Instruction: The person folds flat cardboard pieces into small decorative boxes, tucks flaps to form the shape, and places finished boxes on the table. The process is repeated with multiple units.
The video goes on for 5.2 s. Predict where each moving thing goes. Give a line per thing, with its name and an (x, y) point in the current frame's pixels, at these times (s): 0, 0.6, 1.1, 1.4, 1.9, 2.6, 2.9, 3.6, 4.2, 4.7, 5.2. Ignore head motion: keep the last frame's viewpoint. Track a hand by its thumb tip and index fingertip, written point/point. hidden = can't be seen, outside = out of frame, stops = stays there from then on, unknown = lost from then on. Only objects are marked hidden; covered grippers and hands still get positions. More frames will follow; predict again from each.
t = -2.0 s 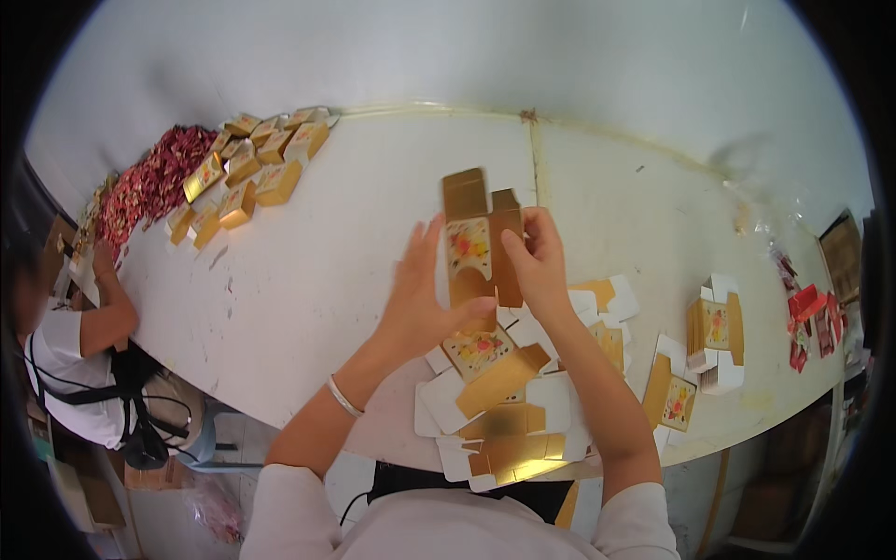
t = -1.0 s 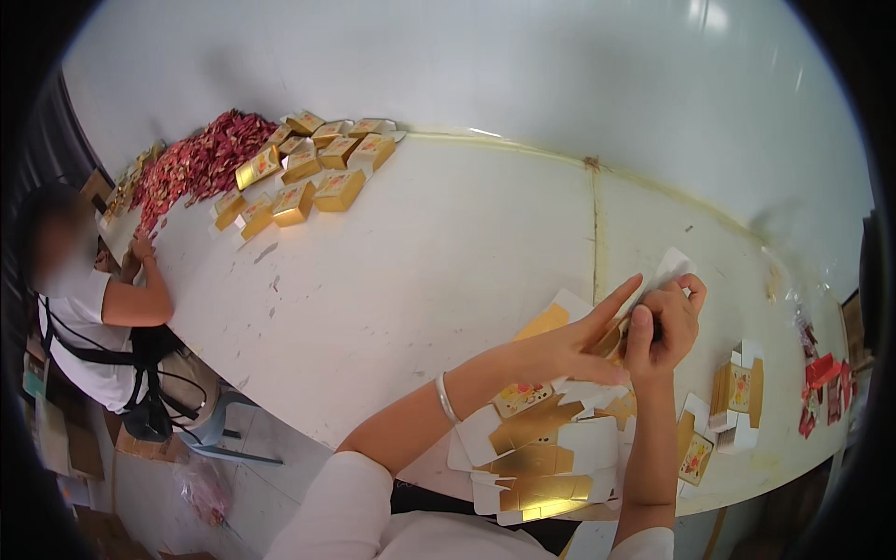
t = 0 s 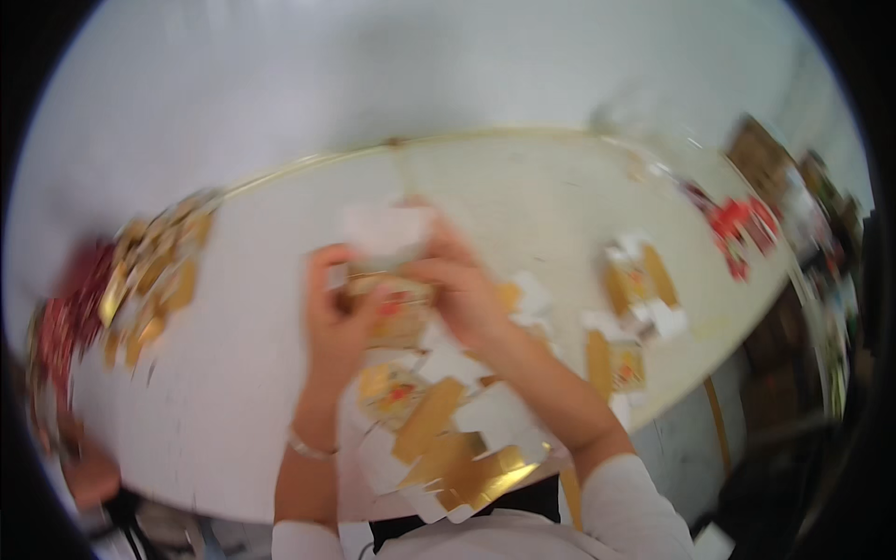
gold floral cardboard box: (389, 305) (321, 331) (389, 329) (397, 328) (388, 324) (95, 348) hidden hidden hidden hidden hidden
gold floral cardboard box: (395, 395) (395, 395) (395, 395) (395, 395) (395, 395) (393, 414) (395, 321) (376, 279) (385, 330) (409, 300) (367, 317)
gold floral cardboard box: (459, 465) (459, 465) (459, 465) (459, 465) (459, 465) (454, 459) (446, 356) (424, 365) stops
left hand: (382, 290)/(354, 259) (341, 287)/(327, 248) (381, 297)/(350, 246) (401, 306)/(375, 251) (364, 278)/(355, 268) (459, 473)/(432, 407) (460, 367)/(431, 318) (373, 278)/(358, 247) (399, 330)/(375, 236) (407, 295)/(313, 225) (336, 280)/(311, 243)
right hand: (411, 267)/(404, 199) (348, 281)/(335, 274) (391, 266)/(363, 263) (398, 265)/(372, 263) (393, 282)/(380, 284) (399, 361)/(413, 342) (407, 293)/(414, 276) (420, 248)/(423, 233) (404, 304)/(432, 299) (455, 208)/(400, 220) (384, 270)/(363, 249)

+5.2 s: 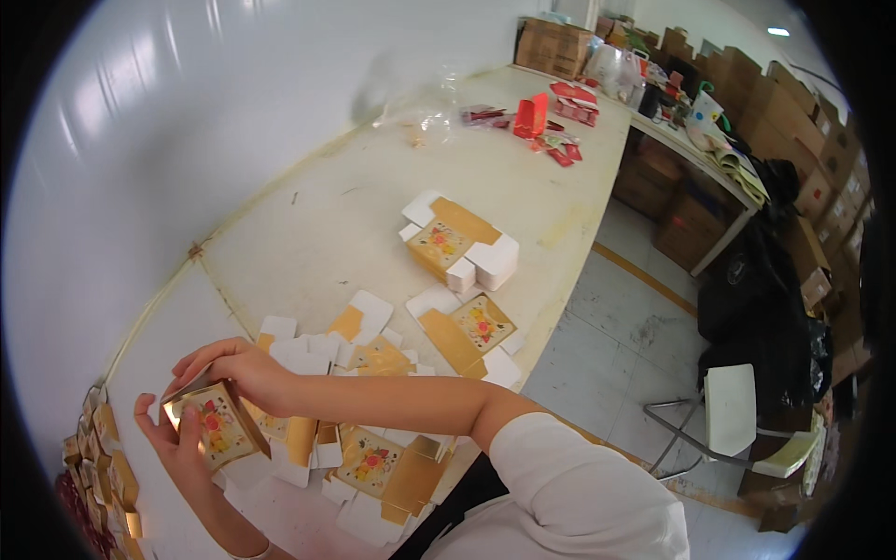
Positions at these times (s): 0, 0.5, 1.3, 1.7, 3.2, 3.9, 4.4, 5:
gold floral cardboard box: (217, 424) (181, 448) (165, 459) (97, 446) hidden hidden hidden hidden
gold floral cardboard box: (293, 434) (293, 434) (293, 434) (293, 434) (256, 401) (244, 410) (255, 415) (254, 425)
left hand: (184, 407)/(156, 386) (215, 407)/(153, 365) (199, 399)/(178, 378) (92, 434)/(73, 451) (229, 408)/(152, 379) (206, 407)/(177, 398) (227, 416)/(162, 383) (209, 415)/(177, 390)
right hand: (208, 378)/(183, 372) (201, 360)/(188, 357) (200, 390)/(186, 385) (201, 358)/(194, 331) (208, 306)/(195, 339) (217, 354)/(191, 362) (203, 371)/(191, 371) (205, 392)/(185, 390)

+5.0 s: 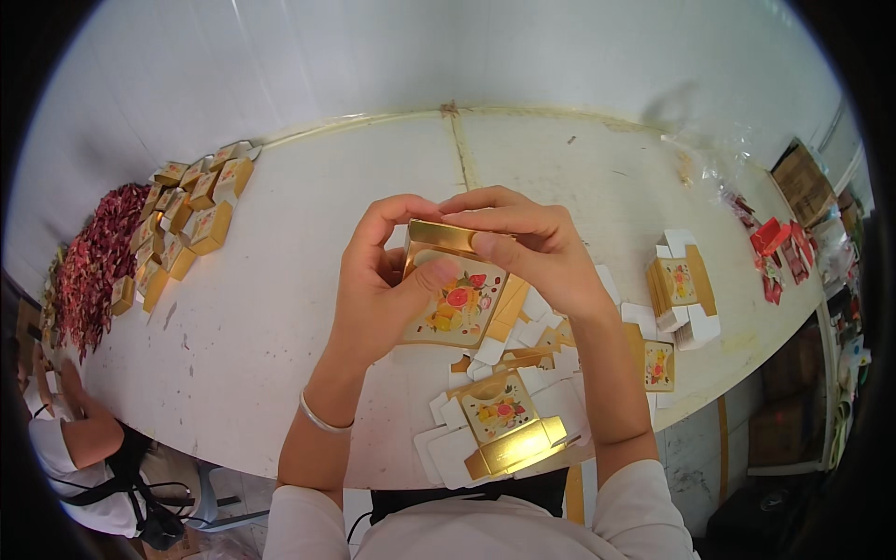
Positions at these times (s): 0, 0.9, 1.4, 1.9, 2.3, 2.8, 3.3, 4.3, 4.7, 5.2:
gold floral cardboard box: (452, 297) (193, 185) hidden hidden hidden hidden hidden hidden hidden hidden
gold floral cardboard box: hidden (454, 272) (471, 266) (457, 294) (467, 284) (454, 301) (441, 293) (427, 286) (162, 211) hidden
left hand: (456, 261)/(432, 211) (192, 205)/(169, 209) (481, 349)/(455, 289) (472, 275)/(477, 227) (461, 283)/(432, 207) (445, 269)/(446, 249) (449, 267)/(409, 200) (400, 225)/(407, 218) (224, 215)/(196, 203) (498, 332)/(474, 280)
right hand: (476, 240)/(451, 220) (502, 209)/(503, 197) (472, 249)/(495, 242) (463, 240)/(484, 254) (577, 168)/(545, 139) (477, 234)/(459, 195) (466, 235)/(438, 222) (458, 242)/(443, 214) (482, 235)/(498, 222) (495, 225)/(518, 229)

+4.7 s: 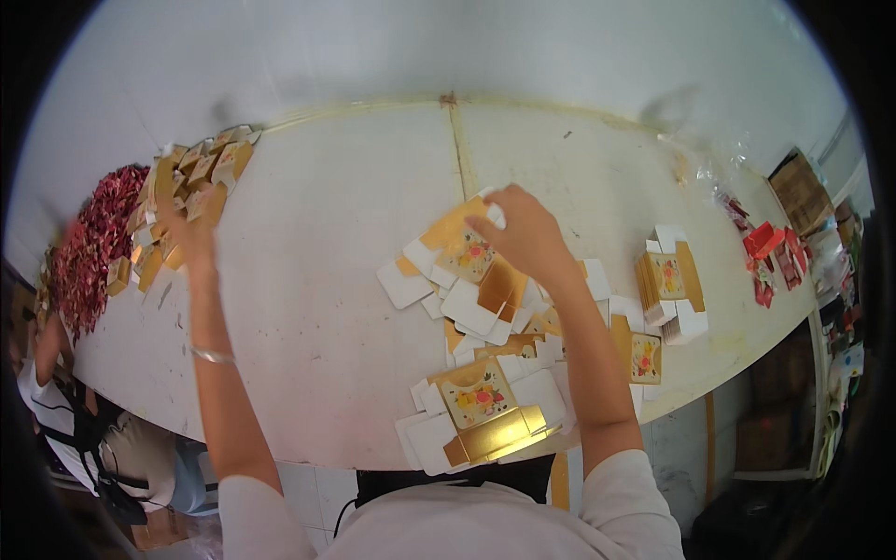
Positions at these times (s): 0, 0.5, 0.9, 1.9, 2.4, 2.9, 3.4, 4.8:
gold floral cardboard box: (469, 255) (477, 248) (454, 268) (453, 263) (442, 258) (447, 272) (434, 262) hidden
left hand: (224, 196)/(197, 185) (485, 317)/(465, 266) (454, 268)/(479, 244) (453, 249)/(429, 225) (451, 247)/(414, 167) (464, 266)/(436, 183) (437, 237)/(416, 180) (482, 297)/(455, 237)
right hand: (472, 221)/(489, 210) (487, 214)/(509, 218) (447, 229)/(464, 234) (478, 219)/(460, 164) (474, 222)/(446, 212) (464, 214)/(449, 198) (457, 223)/(436, 196) (467, 224)/(493, 228)

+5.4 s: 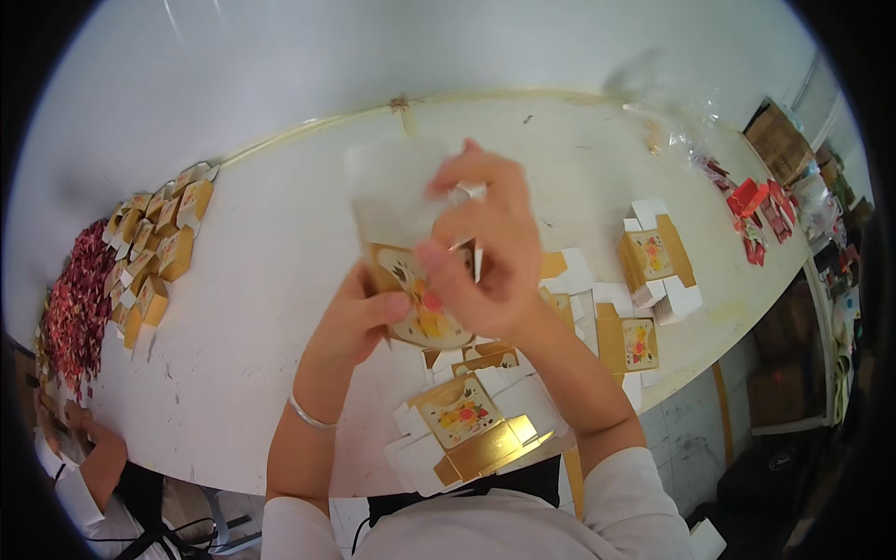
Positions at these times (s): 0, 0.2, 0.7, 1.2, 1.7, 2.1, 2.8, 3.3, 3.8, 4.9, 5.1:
gold floral cardboard box: (423, 294) (406, 255) (421, 272) (404, 283) (396, 296) (397, 297) (380, 294) (133, 239) hidden hidden hidden
gold floral cardboard box: hidden hidden hidden hidden hidden hidden hidden (443, 239) (443, 225) (411, 262) (415, 267)
left hand: (396, 294)/(417, 249) (383, 263)/(354, 201) (406, 278)/(361, 205) (392, 272)/(332, 210) (404, 287)/(354, 203) (398, 278)/(353, 200) (370, 271)/(333, 220) (204, 256)/(172, 255) (449, 290)/(417, 236) (406, 254)/(349, 199) (411, 259)/(340, 175)
right hand: (431, 224)/(452, 204) (482, 155)/(423, 158) (442, 187)/(411, 176) (444, 230)/(406, 222) (418, 243)/(392, 218) (417, 237)/(383, 215) (410, 262)/(398, 228) (444, 216)/(462, 202) (451, 210)/(473, 205) (445, 220)/(408, 192) (440, 221)/(403, 214)

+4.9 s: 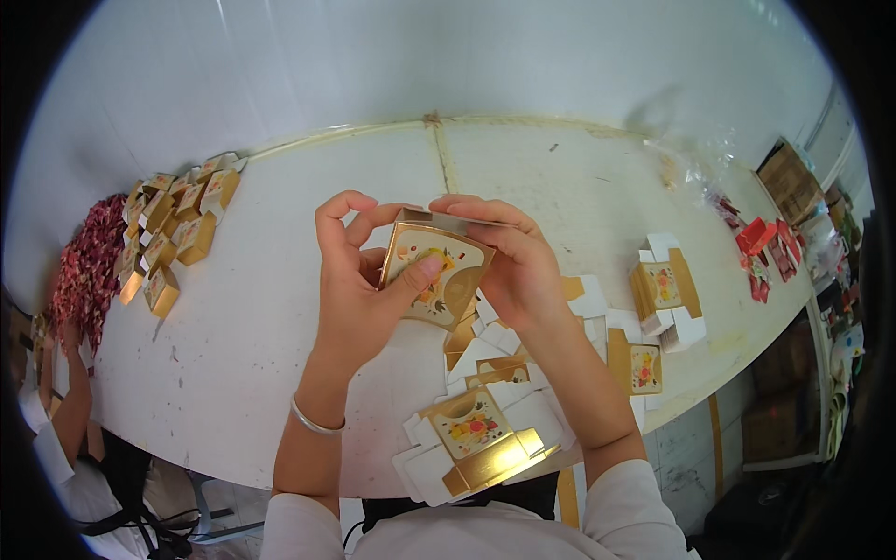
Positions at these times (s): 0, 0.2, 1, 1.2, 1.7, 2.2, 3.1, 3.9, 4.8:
gold floral cardboard box: (434, 273) (438, 278) (441, 281) (441, 285) (156, 294) stops
gold floral cardboard box: (448, 300) (448, 300) (448, 300) (448, 300) (448, 300) (446, 272) (434, 247) (421, 287) (429, 302)
flat gold floral box blank: (470, 426) (470, 426) (470, 426) (470, 426) (463, 423) (490, 360) stops
left hand: (443, 261)/(392, 203) (447, 266)/(387, 179) (442, 258)/(408, 194) (426, 253)/(406, 220) (473, 493)/(490, 417) (507, 373)/(508, 319) (463, 301)/(395, 189) (438, 303)/(394, 242) (431, 294)/(393, 197)
right hand: (480, 233)/(450, 203) (481, 232)/(446, 223) (454, 254)/(437, 220) (453, 248)/(441, 209) (471, 295)/(467, 259) (429, 272)/(459, 249) (433, 249)/(456, 230) (464, 221)/(427, 206) (450, 227)/(423, 212)

